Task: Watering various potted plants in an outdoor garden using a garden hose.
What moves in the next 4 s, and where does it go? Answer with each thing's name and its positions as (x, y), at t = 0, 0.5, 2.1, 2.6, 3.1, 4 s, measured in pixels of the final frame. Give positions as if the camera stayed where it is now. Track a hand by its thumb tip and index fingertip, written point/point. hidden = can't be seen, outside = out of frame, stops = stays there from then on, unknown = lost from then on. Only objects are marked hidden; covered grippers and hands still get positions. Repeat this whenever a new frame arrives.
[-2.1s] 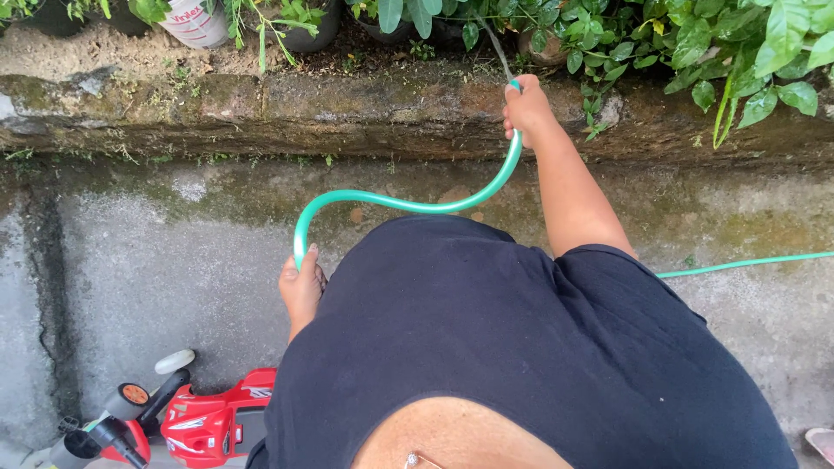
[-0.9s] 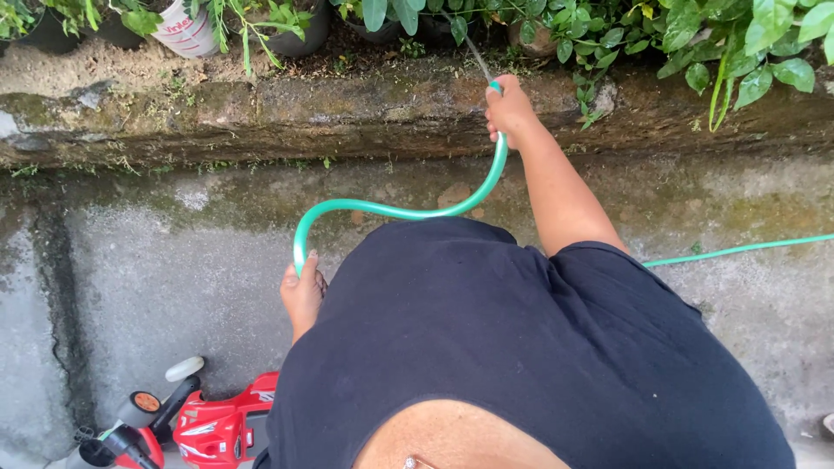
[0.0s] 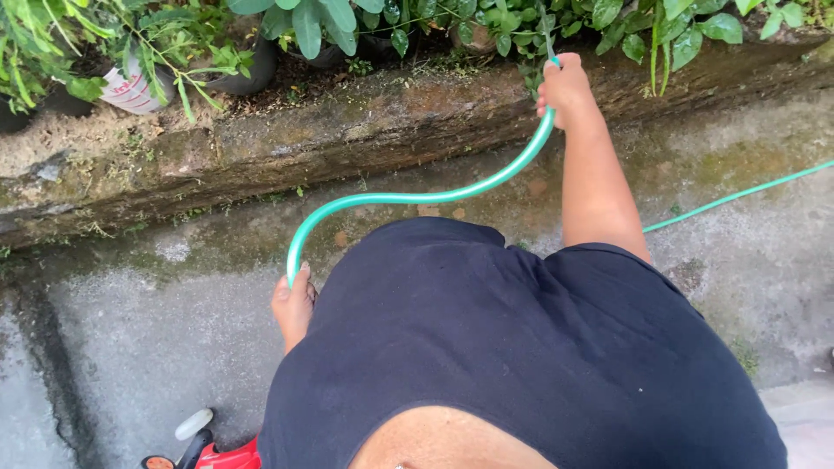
green garden hose: (420, 198) (434, 199) (436, 188) (442, 175) (431, 189) (344, 247)
left hand: (305, 268)/(306, 275) (321, 255)/(319, 267) unknown
right hand: (548, 65)/(550, 65) (549, 71)/(547, 67) (397, 60)/(398, 57) (403, 50)/(402, 46) (389, 57)/(390, 53) (333, 75)/(335, 75)

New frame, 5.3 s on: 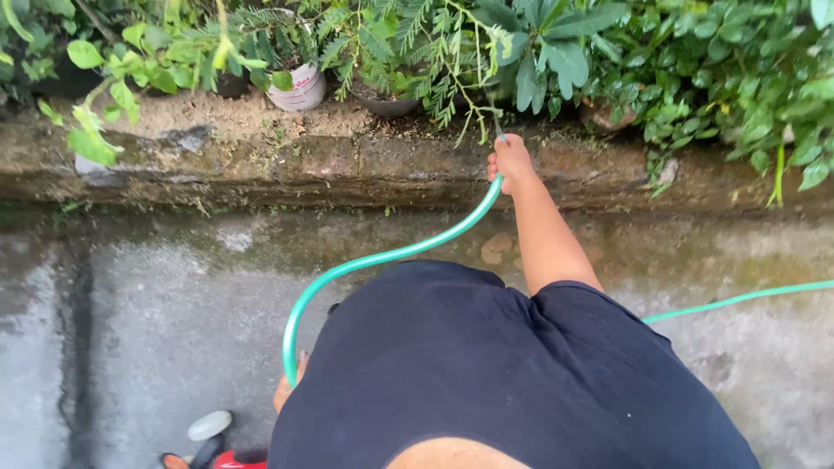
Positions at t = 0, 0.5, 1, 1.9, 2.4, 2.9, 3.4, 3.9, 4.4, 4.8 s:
green garden hose: (394, 254) (340, 270) (327, 273) (344, 268) (332, 272) (317, 285) (310, 280) (313, 268) (329, 284) (333, 287)
left hand: (301, 357)/(309, 369) (217, 367)/(220, 375) (211, 353)/(212, 366) (231, 352)/(236, 363) (229, 356)/(235, 365) (221, 375)/(226, 381) (222, 382)/(230, 390) (221, 377)/(227, 382) stops
right hand: (497, 140)/(496, 140) (468, 158)/(470, 158) (467, 164)/(468, 165) (478, 155)/(479, 155) (441, 149)/(442, 149) (404, 153)/(407, 150) (399, 140)/(403, 136) (421, 129)/(425, 127) (425, 153)/(428, 151) (425, 159)/(430, 157)

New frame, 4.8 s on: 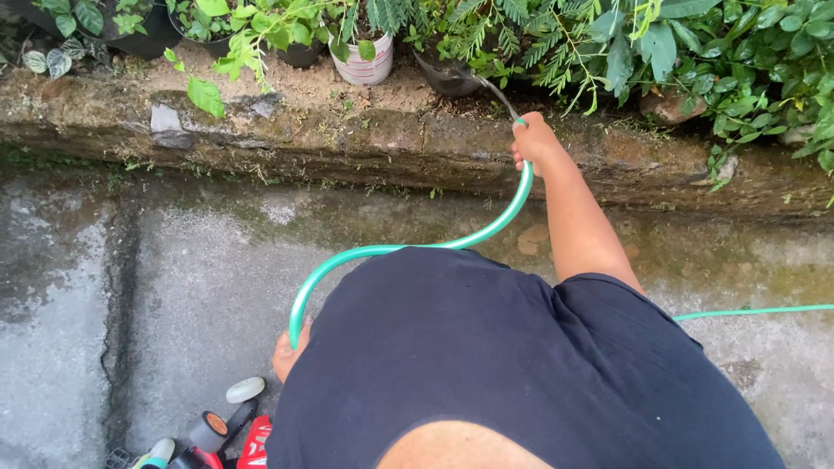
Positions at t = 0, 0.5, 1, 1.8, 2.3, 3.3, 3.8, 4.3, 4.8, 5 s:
green garden hose: (414, 246) (396, 242) (394, 238) (403, 244) (405, 248) (400, 248) (408, 246) (408, 249) (393, 244) (387, 243)
right hand: (513, 127)/(515, 126) (486, 105)/(489, 101) (494, 98)/(496, 96) (500, 118)/(501, 116) (506, 126)/(507, 124) (500, 121)/(501, 118) (517, 122)/(518, 121) (515, 126)/(517, 126) (477, 109)/(479, 108) (475, 98)/(477, 95)

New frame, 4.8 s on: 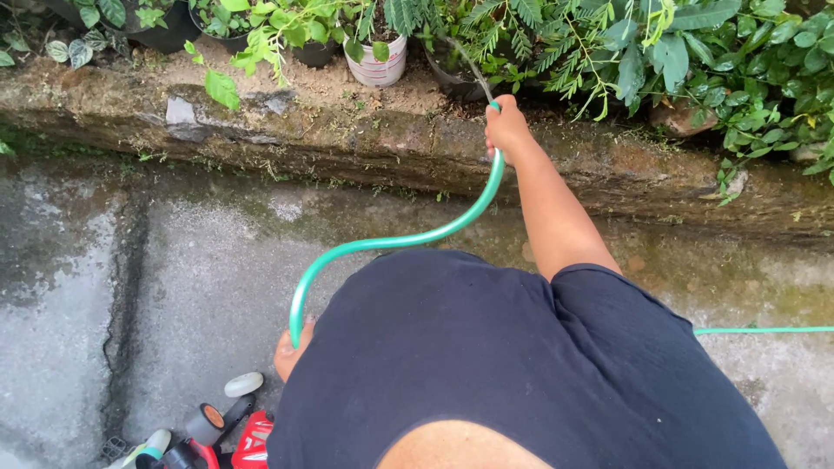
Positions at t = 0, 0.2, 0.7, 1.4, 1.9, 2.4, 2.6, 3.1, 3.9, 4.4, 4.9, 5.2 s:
green garden hose: (399, 241) (393, 239) (400, 229) (414, 239) (414, 247) (412, 246) (414, 246) (416, 244) (410, 244) stops
right hand: (488, 110)/(490, 109) (486, 99)/(489, 97) (509, 88)/(512, 86) (524, 124)/(525, 122) (524, 136)/(526, 134) (516, 127)/(518, 123) (522, 128)/(523, 124) (528, 121)/(529, 118) (514, 110)/(517, 108) (524, 131)/(525, 128) (526, 144)/(528, 140) (512, 135)/(514, 131)

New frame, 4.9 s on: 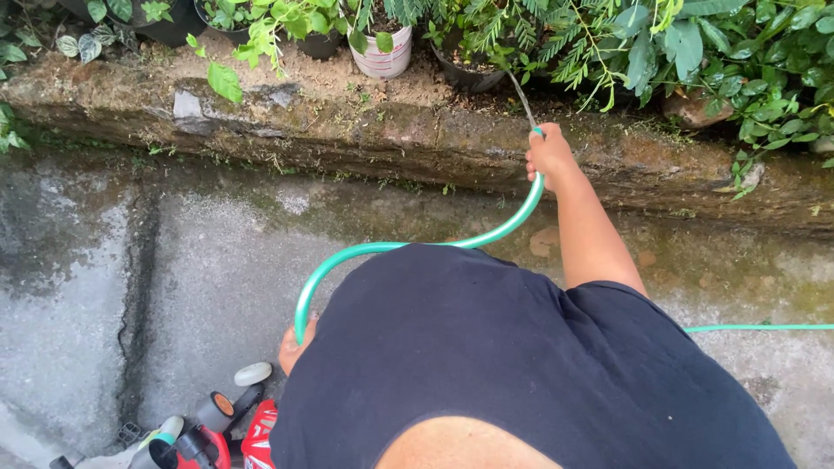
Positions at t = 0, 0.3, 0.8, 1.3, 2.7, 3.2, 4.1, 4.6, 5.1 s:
green garden hose: (409, 244) (412, 242) (400, 248) (400, 251) (397, 241) (398, 242) (399, 244) (403, 242) (379, 250)
left hand: (314, 318)/(317, 323) (315, 316)/(318, 324) (313, 327)/(317, 339) (312, 331)/(317, 344) (305, 317)/(310, 323) (306, 313)/(311, 320) (307, 319)/(312, 327) (307, 321)/(312, 328) (287, 326)/(292, 335)
right hand: (530, 136)/(532, 132) (516, 127)/(518, 123) (466, 109)/(467, 105) (471, 110)/(471, 108) (475, 100)/(477, 93) (478, 104)/(481, 96) (471, 96)/(473, 89) (476, 89)/(481, 81) (450, 99)/(457, 88)

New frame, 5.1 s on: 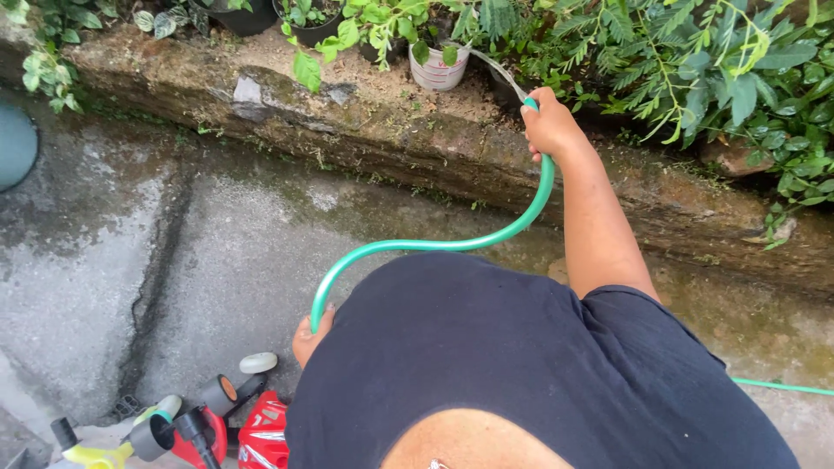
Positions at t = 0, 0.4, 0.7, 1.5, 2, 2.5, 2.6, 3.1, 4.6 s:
green garden hose: (433, 245) (400, 248) (382, 252) (338, 173) (308, 147) (239, 142) (240, 142) (264, 150) (278, 145)
left hand: (329, 309)/(332, 319) (300, 318)/(303, 326) (284, 321)/(289, 331) (215, 264)/(221, 275) (163, 220)/(163, 236) (132, 154)/(127, 166) (138, 152)/(132, 165) (162, 150)/(162, 161) (156, 152)/(154, 167)
right hand: (525, 109)/(530, 101) (497, 115)/(501, 113) (479, 121)/(483, 121) (446, 51)/(454, 55) (434, 42)/(443, 46) (373, 64)/(387, 69) (370, 67)/(385, 72) (386, 67)/(403, 71) (398, 69)/(406, 71)

